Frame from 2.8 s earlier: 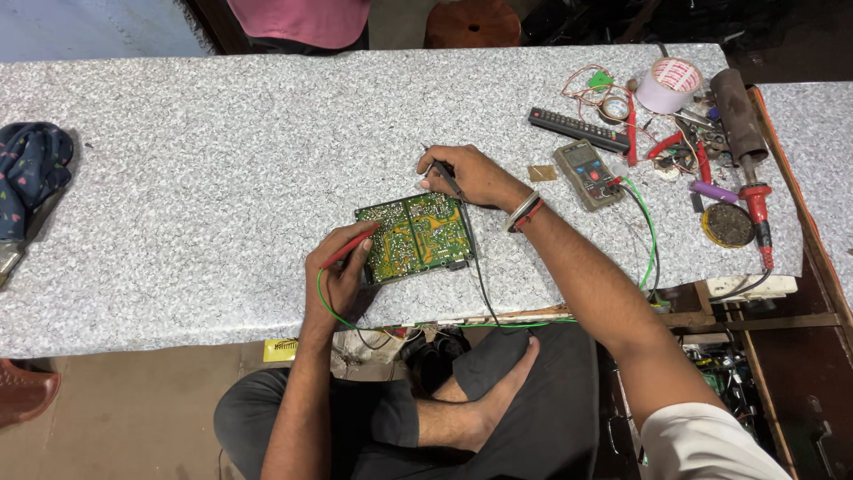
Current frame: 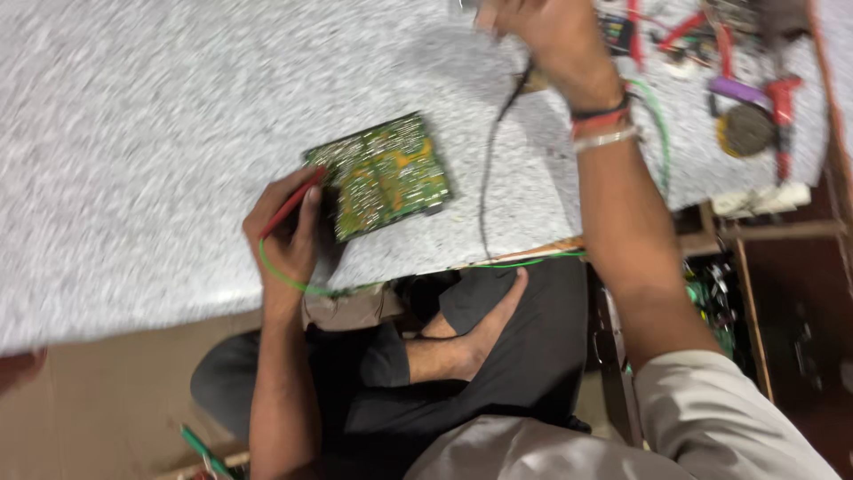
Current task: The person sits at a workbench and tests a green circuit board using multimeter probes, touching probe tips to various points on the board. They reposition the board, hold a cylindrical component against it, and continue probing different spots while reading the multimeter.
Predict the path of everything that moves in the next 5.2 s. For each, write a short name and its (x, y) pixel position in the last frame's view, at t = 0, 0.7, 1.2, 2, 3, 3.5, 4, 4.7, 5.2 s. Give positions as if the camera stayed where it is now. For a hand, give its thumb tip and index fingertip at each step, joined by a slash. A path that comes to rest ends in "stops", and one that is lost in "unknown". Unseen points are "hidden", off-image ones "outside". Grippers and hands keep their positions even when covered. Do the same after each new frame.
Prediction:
red multimeter probe with green lead: (293, 203) (330, 177) (329, 181) (341, 179) (339, 185) (329, 182) stops
silver metal cylinder: (469, 5) (377, 159) (380, 161) (381, 168) (373, 164) (368, 162) (365, 169) (369, 164) (364, 162)
left hand: (311, 191)/(308, 173) (361, 165)/(367, 147) (355, 167)/(366, 152) (387, 186)/(374, 160) (379, 176)/(359, 154) (362, 170)/(352, 146) (359, 175)/(353, 157) (368, 175)/(356, 158) (364, 172)/(348, 157)
right hand: (473, 40)/(465, 14) (399, 173)/(385, 148) (401, 161)/(390, 134) (401, 164)/(392, 147) (396, 158)/(393, 144) (395, 171)/(396, 161) (393, 169)/(392, 156) (393, 159)/(394, 147) (388, 160)/(392, 145)

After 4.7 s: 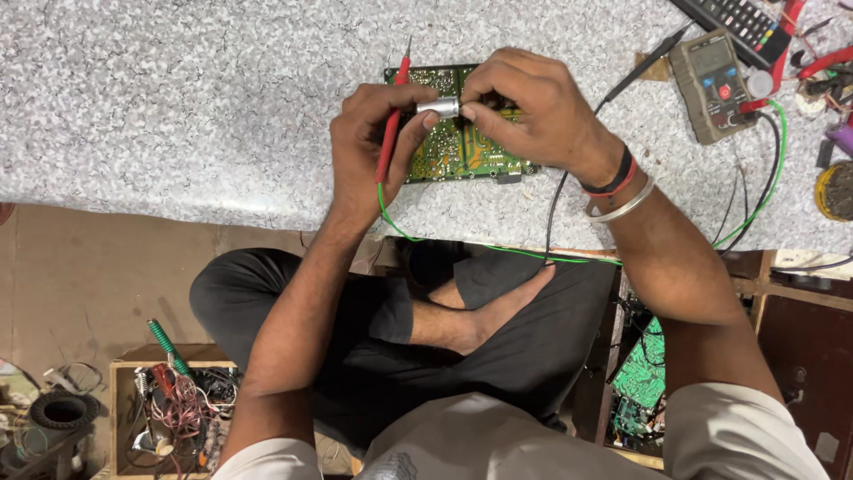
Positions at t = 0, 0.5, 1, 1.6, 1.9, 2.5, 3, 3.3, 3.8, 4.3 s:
green circuit board: (461, 131) (461, 131) (461, 131) (461, 131) (461, 131) (461, 131) (461, 131) (461, 131) (467, 112) (466, 112)
red multimeter probe with green lead: (393, 120) (388, 120) (387, 123) (388, 125) (395, 129) (328, 100) (393, 133) (352, 117) (388, 110) (379, 110)
silver metal cylinder: (439, 108) (434, 103) (435, 108) (435, 107) (440, 112) (371, 82) (441, 117) (513, 18) (515, 33) (517, 47)
left hand: (433, 120)/(427, 97) (430, 115)/(421, 92) (430, 122)/(421, 104) (432, 121)/(420, 107) (440, 129)/(428, 116) (371, 92)/(368, 71) (432, 135)/(424, 105) (380, 113)/(374, 66) (445, 185)/(391, 47) (443, 195)/(389, 50)
right hand: (465, 110)/(473, 97) (460, 109)/(471, 94) (458, 111)/(467, 99) (458, 108)/(467, 98) (460, 113)/(474, 103) (484, 90)/(487, 81) (454, 133)/(447, 89) (520, 48)/(524, 44) outside/(590, 13) (534, 30)/(536, 47)

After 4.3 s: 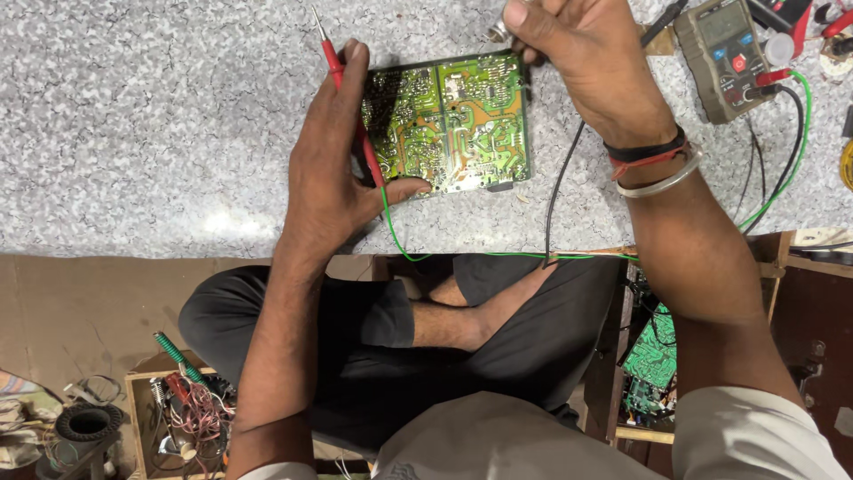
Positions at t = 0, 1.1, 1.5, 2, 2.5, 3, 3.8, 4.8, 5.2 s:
green circuit board: (445, 124) (447, 126) (446, 127) (445, 127) (445, 126) (444, 130) (427, 130) (438, 136) (437, 133)
red multimeter probe with green lead: (355, 117) (353, 119) (354, 119) (352, 117) (351, 117) (350, 120) (329, 119) (356, 127) (356, 126)
silver metal cylinder: (501, 31) (505, 2) (510, 2) (509, 30) (519, 14) (510, 35) (468, 43) (475, 49) (477, 50)
left hand: (434, 200)/(357, 52) (432, 200)/(360, 56) (431, 199)/(360, 55) (431, 199)/(360, 54) (430, 199)/(360, 56) (425, 195)/(357, 58) (398, 185)/(335, 57) (407, 182)/(379, 88) (408, 184)/(378, 89)
right hand: (519, 10)/(522, 28) (506, 8)/outside (509, 5)/outside (475, 46)/(469, 39) (480, 28)/(487, 2) (469, 63)/(475, 49) (431, 63)/(442, 51) (448, 59)/(463, 51) (450, 61)/(463, 52)

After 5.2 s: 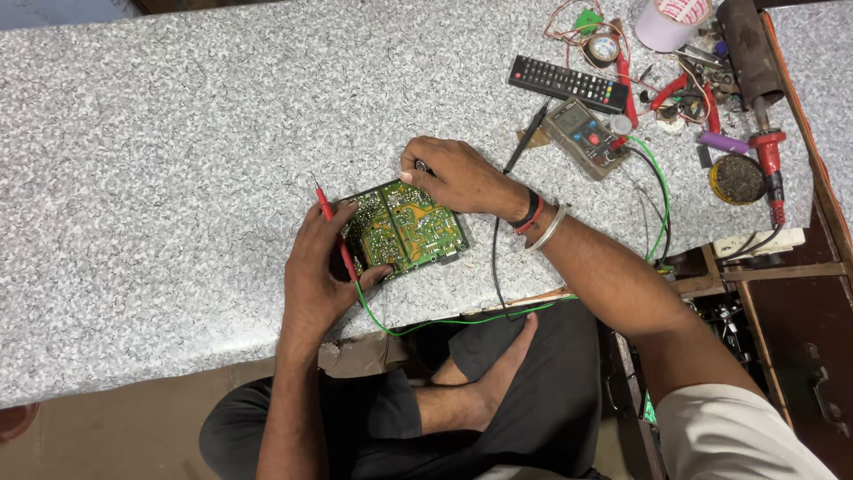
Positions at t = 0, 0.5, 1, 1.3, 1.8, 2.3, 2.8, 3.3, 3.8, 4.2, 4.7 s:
silver metal cylinder: (421, 165) (443, 125) (450, 132) (446, 134) (447, 132) (451, 128) (447, 131) (451, 126) (449, 130) stops
right hand: (402, 177)/(412, 169) (421, 125)/(414, 133) (439, 104)/(418, 120) (436, 106)/(415, 122) (439, 101)/(419, 119) (448, 91)/(423, 114) (444, 96)/(418, 118) (450, 90)/(423, 111) (446, 96)/(418, 114) stops

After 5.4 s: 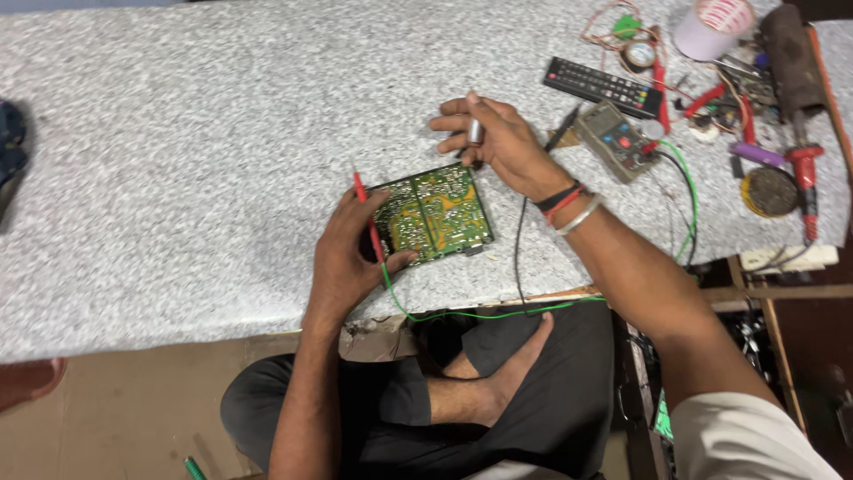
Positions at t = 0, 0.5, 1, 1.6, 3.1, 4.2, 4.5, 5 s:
silver metal cylinder: (476, 131) (471, 133) (470, 132) (477, 126) (474, 125) (461, 115) stops

